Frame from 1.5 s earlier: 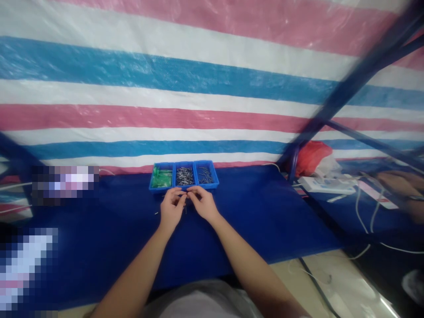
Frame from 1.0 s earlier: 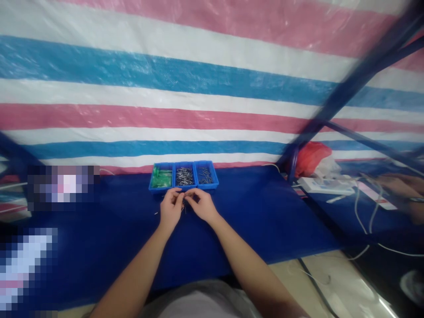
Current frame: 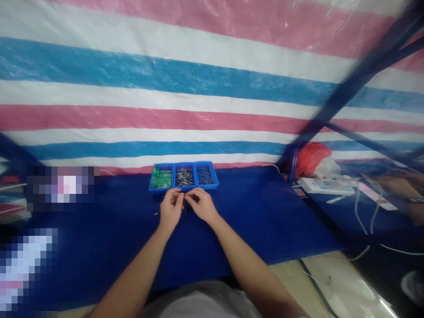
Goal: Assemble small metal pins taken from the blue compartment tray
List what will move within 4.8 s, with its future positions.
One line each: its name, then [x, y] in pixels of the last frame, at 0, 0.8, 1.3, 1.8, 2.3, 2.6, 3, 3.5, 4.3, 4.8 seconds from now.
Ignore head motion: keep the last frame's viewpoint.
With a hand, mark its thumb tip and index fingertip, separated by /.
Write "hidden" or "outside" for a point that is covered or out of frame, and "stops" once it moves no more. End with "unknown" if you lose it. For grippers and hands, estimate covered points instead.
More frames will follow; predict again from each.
right hand: [186, 196]/[185, 197] [187, 195]/[186, 193] [187, 194]/[186, 193] [187, 193]/[187, 192] [193, 188]/[193, 187] [203, 183]/[204, 181] [196, 189]/[195, 187] [183, 211]/[179, 206] [190, 206]/[184, 201] [189, 200]/[185, 199]

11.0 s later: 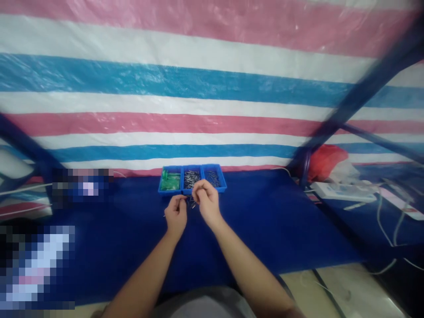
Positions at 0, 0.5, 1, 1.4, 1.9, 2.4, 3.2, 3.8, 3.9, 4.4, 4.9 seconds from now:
thin metal pin assembly: [185, 197] [175, 199] [176, 199] [179, 197] [179, 195] [190, 194] [194, 196] stops
left hand: [184, 200]/[185, 199] [175, 201]/[176, 209] [177, 199]/[179, 207] [179, 197]/[183, 202] [177, 194]/[181, 198] [190, 199]/[192, 196] [193, 199]/[192, 195] [191, 198]/[189, 193] stops
right hand: [193, 191]/[188, 198] [177, 215]/[173, 214] [174, 217]/[171, 207] [180, 213]/[175, 204] [184, 210]/[182, 211] [194, 196]/[188, 191] [196, 194]/[199, 193] [199, 192]/[202, 196] [203, 189]/[208, 198] [203, 191]/[207, 196] [198, 193]/[196, 193]

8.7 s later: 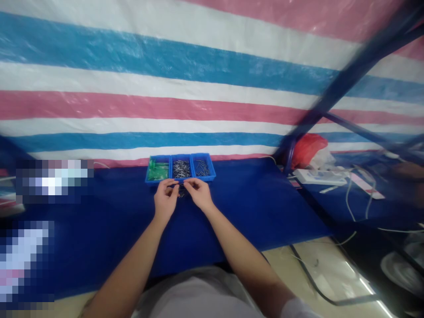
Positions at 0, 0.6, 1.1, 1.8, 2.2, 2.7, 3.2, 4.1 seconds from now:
left hand: [179, 186]/[174, 181] [178, 185]/[174, 181] [177, 185]/[175, 182] [177, 185]/[175, 182] [179, 186]/[174, 182] [176, 185]/[175, 183] [178, 186]/[178, 186] [178, 186]/[179, 189]

